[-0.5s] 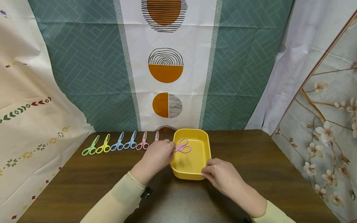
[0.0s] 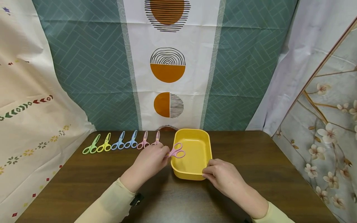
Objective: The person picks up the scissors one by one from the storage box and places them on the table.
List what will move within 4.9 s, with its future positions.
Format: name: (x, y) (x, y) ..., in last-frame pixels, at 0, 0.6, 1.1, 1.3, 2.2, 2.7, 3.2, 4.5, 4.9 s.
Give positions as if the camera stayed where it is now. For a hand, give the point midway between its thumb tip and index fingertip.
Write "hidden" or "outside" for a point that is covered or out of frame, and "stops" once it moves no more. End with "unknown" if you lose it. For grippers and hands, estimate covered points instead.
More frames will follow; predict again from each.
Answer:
pink scissors: (173, 152) (164, 157) (161, 157) (160, 159) (156, 170) (155, 173) (155, 174) (154, 174) (158, 175)
left hand: (164, 156) (156, 161) (153, 162) (151, 163) (149, 171) (149, 172) (149, 172) (150, 171) (157, 172)

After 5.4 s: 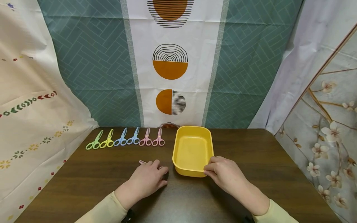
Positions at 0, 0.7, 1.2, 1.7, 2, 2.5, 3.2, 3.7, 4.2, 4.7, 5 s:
pink scissors: (145, 164) (151, 166) (149, 167) (147, 166) (139, 165) (131, 164) (113, 163) (103, 164) (93, 163) (89, 163) (90, 163)
left hand: (164, 179) (150, 185) (152, 187) (148, 184) (141, 182) (134, 180) (117, 176) (107, 177) (97, 177) (93, 176) (92, 176)

